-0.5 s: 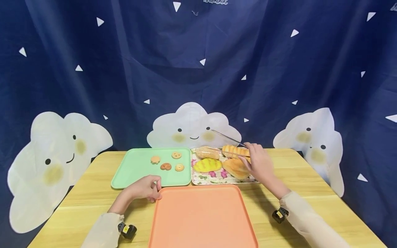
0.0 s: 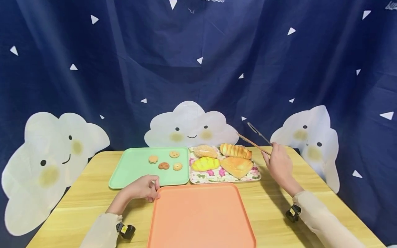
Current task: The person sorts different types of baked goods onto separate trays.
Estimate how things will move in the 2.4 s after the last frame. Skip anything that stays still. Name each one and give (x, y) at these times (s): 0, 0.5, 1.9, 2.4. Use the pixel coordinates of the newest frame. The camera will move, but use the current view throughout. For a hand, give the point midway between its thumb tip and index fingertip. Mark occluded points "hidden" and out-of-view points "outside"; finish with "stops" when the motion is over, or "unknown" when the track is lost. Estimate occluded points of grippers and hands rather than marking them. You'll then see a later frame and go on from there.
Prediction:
metal tongs: (261, 141) (266, 148) (262, 159) (262, 158)
right hand: (268, 149) (274, 156) (271, 167) (270, 168)

